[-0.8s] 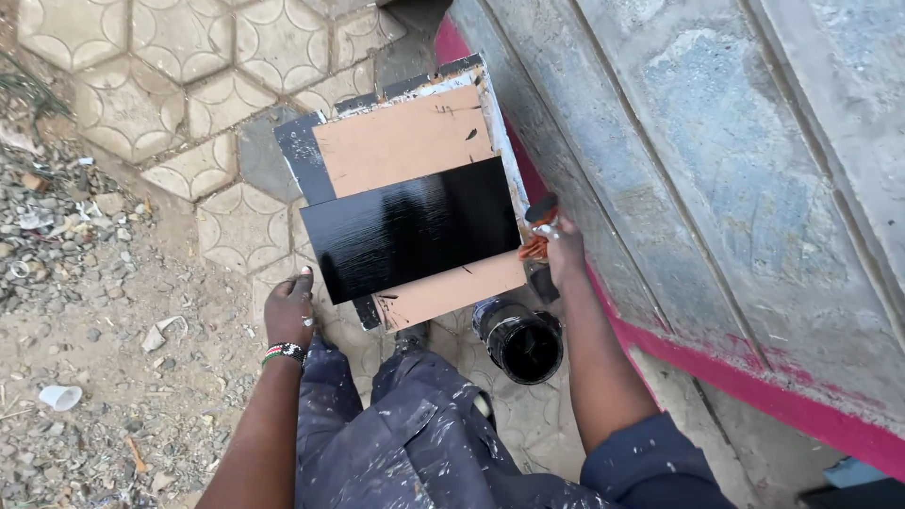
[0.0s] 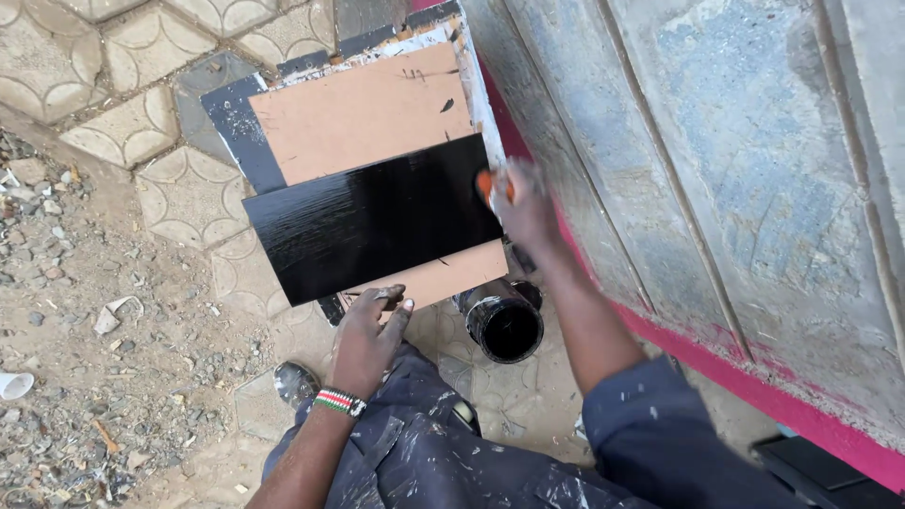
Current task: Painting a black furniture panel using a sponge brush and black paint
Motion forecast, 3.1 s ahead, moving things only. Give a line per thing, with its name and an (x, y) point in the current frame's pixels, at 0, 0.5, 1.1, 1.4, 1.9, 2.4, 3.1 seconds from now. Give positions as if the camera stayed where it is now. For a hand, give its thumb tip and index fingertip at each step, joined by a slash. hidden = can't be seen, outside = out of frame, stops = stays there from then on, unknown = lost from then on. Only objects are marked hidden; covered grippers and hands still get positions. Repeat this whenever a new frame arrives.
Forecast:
black and orange sponge brush: (491, 187) (507, 134) (515, 347) (501, 364) (508, 341) (514, 350) (565, 250)
left hand: (409, 304)/(401, 290) (425, 305)/(423, 298) (439, 350)/(444, 346) (451, 373)/(455, 372) (460, 369)/(461, 363) (470, 343)/(466, 349) (280, 285)/(287, 291)
right hand: (495, 191)/(497, 183) (511, 126)/(507, 118) (528, 336)/(521, 333) (513, 367)/(509, 357) (514, 349)/(515, 343) (525, 343)/(522, 334) (547, 253)/(566, 232)

